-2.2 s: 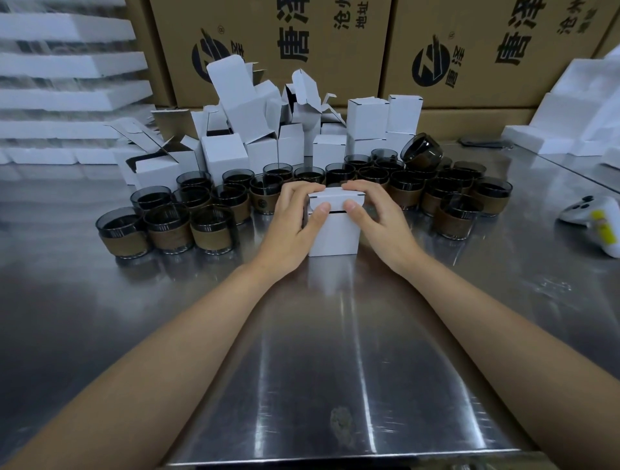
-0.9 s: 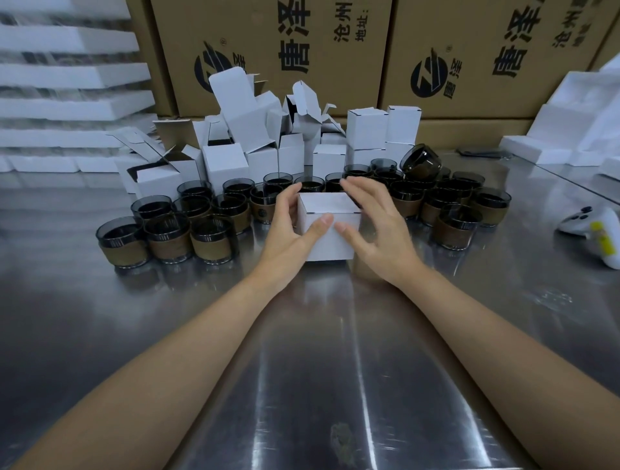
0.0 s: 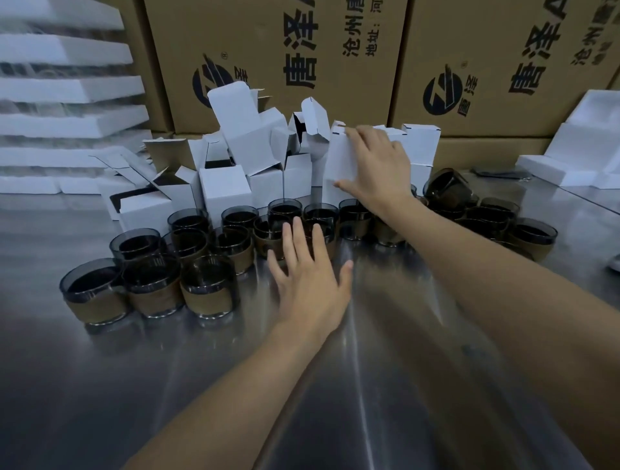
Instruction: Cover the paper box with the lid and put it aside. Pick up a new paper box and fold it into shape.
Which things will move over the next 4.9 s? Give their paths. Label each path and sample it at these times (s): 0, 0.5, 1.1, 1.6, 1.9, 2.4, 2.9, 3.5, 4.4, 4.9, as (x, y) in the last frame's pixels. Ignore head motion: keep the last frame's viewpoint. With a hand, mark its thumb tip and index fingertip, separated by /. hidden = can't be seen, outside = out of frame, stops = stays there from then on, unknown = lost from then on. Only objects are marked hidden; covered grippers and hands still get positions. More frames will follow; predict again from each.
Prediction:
white paper box: (312, 128) (312, 128) (312, 128) (296, 95) (331, 202) (356, 290) (365, 282) (354, 286) (349, 274) (354, 280)
left hand: (344, 257)/(312, 219) (340, 255)/(315, 219) (339, 254)/(317, 219) (344, 254)/(320, 220) (339, 243)/(290, 208) (336, 234)/(360, 238) (358, 271)/(336, 226) (320, 240)/(323, 218) (342, 253)/(316, 232) (344, 265)/(335, 250)
right hand: (336, 179)/(351, 127) (345, 173)/(349, 131) (308, 159)/(316, 143) (294, 136)/(304, 102) (374, 129)/(373, 88) (413, 237)/(408, 211) (405, 245)/(394, 238) (388, 240)/(371, 219) (391, 255)/(376, 224) (390, 251)/(381, 236)

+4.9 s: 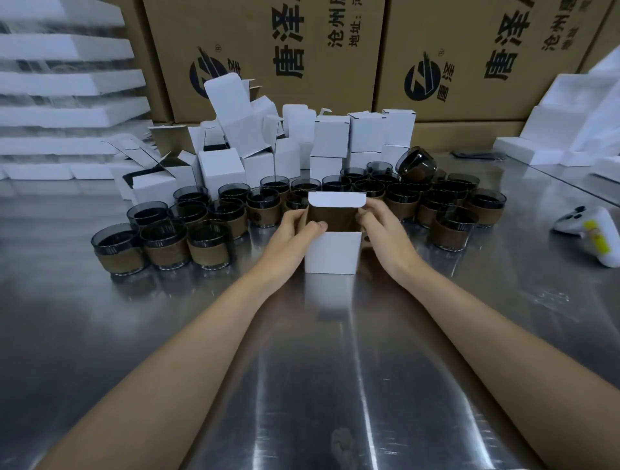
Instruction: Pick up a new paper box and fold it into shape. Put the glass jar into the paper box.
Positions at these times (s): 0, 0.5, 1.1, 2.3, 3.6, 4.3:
white paper box: (333, 242) (335, 245) (347, 246) (327, 234) (338, 239) (337, 240)
dark glass jar with brown sleeve: (452, 229) (452, 229) (452, 229) (383, 235) (372, 166) (334, 222)
left hand: (320, 225)/(314, 214) (326, 222)/(303, 197) (353, 255)/(318, 195) (337, 239)/(295, 187) (345, 246)/(307, 188) (346, 247)/(309, 190)
right hand: (358, 213)/(352, 202) (360, 212)/(348, 193) (415, 186)/(391, 186) (363, 229)/(375, 231) (391, 178)/(387, 167) (349, 219)/(344, 228)

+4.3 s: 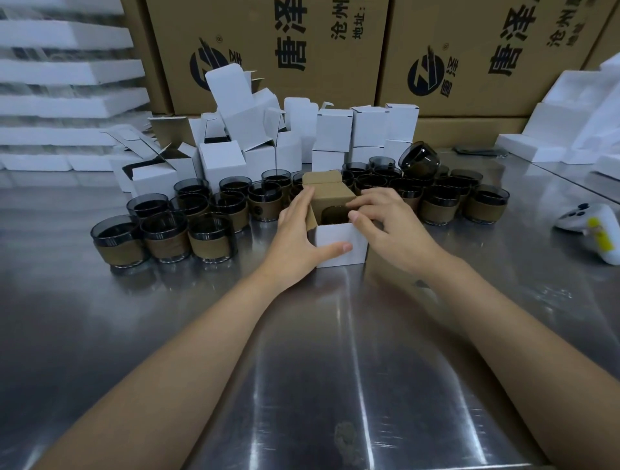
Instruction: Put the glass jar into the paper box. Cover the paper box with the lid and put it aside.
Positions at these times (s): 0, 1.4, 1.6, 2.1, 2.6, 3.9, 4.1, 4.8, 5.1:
white paper box: (339, 235) (337, 236) (337, 237) (336, 235) (337, 235) (332, 220) (346, 188) (290, 145) (291, 153)
left hand: (349, 242)/(312, 184) (315, 211)/(292, 183) (315, 211)/(305, 180) (306, 203)/(324, 203) (326, 208)/(326, 193) (317, 195)/(299, 179) (306, 191)/(314, 191) (315, 211)/(323, 227) (317, 211)/(323, 229)
right hand: (352, 213)/(347, 222) (354, 215)/(361, 181) (355, 214)/(356, 179) (365, 202)/(353, 211) (349, 207)/(343, 195) (343, 246)/(327, 187) (352, 218)/(362, 165) (289, 165)/(294, 121) (303, 171)/(297, 136)

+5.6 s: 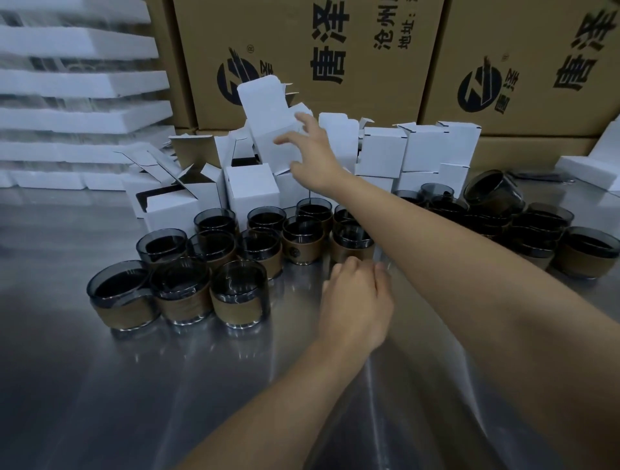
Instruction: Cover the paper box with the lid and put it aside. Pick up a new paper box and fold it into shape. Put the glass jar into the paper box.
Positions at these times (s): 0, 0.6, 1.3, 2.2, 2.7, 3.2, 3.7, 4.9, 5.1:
white paper box: (280, 145) (279, 142) (278, 129) (409, 296) (413, 302) (417, 291) (396, 287) (401, 277) (400, 277)
left hand: (374, 260)/(378, 287) (379, 266)/(382, 282) (380, 267)/(384, 269) (411, 310)/(408, 231) (362, 265)/(382, 241) (380, 248)/(383, 258) (390, 245)/(376, 265) (410, 278)/(355, 227) (409, 279)/(356, 226)
right hand: (302, 163)/(278, 143) (264, 159)/(253, 130) (278, 119)/(262, 105) (441, 277)/(420, 242) (426, 261)/(424, 252) (471, 241)/(462, 251) (425, 256)/(410, 244) (490, 203)/(503, 171) (483, 204)/(496, 183)

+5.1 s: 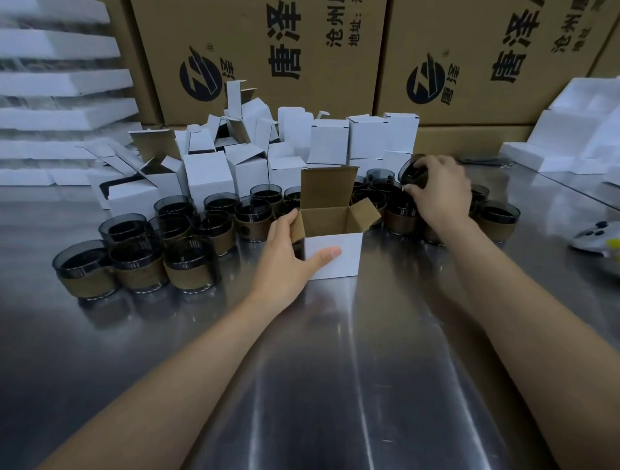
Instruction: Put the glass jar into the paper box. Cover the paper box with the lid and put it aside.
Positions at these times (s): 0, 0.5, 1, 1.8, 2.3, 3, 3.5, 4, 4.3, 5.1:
white paper box: (331, 245) (329, 242) (321, 237) (335, 252) stops
dark glass jar with brown sleeve: (417, 173) (418, 135) (397, 189) (343, 208) (335, 225) (343, 235) (343, 235) hidden hidden hidden
left hand: (335, 245)/(295, 205) (334, 241)/(292, 202) (324, 235)/(287, 205) (339, 249)/(304, 206) (340, 250)/(304, 206) (328, 234)/(291, 195) (326, 234)/(333, 229) (319, 228)/(332, 230) (314, 233)/(330, 232) (328, 244)/(328, 217)
right hand: (409, 183)/(420, 165) (423, 143)/(431, 140) (417, 178)/(398, 180) (354, 215)/(358, 202) (347, 228)/(349, 216) (368, 232)/(343, 200) (391, 210)/(366, 193) (360, 224)/(359, 189) (359, 224)/(371, 187) (352, 242)/(341, 222)

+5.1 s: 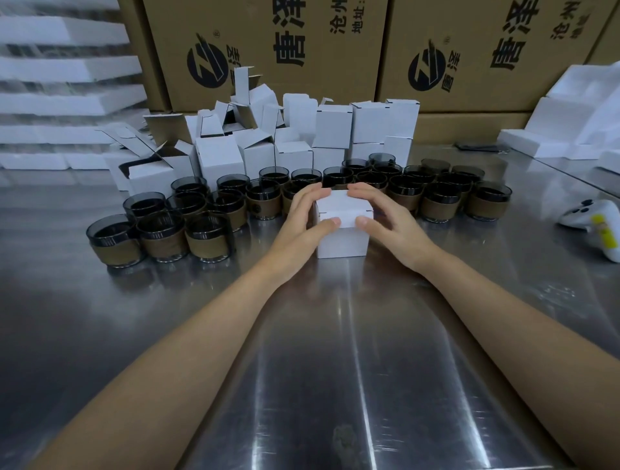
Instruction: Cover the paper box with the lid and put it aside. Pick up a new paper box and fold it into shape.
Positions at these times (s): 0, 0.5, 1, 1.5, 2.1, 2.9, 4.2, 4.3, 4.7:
white paper box: (343, 226) (344, 227) (340, 226) (327, 214) (308, 128) (292, 128) (296, 125) stops
white paper box: (221, 159) (221, 159) (221, 159) (221, 159) (221, 159) (221, 159) (223, 139) (224, 137) (343, 215)
left hand: (334, 218)/(334, 193) (331, 204)/(335, 195) (324, 210)/(334, 194) (321, 191)/(310, 176) (307, 212)/(324, 222) (315, 212)/(329, 222) unknown
right hand: (356, 215)/(346, 198) (356, 207)/(345, 191) (345, 218)/(335, 201) (333, 244)/(338, 180) (317, 158)/(324, 112) (308, 139)/(305, 100) unknown

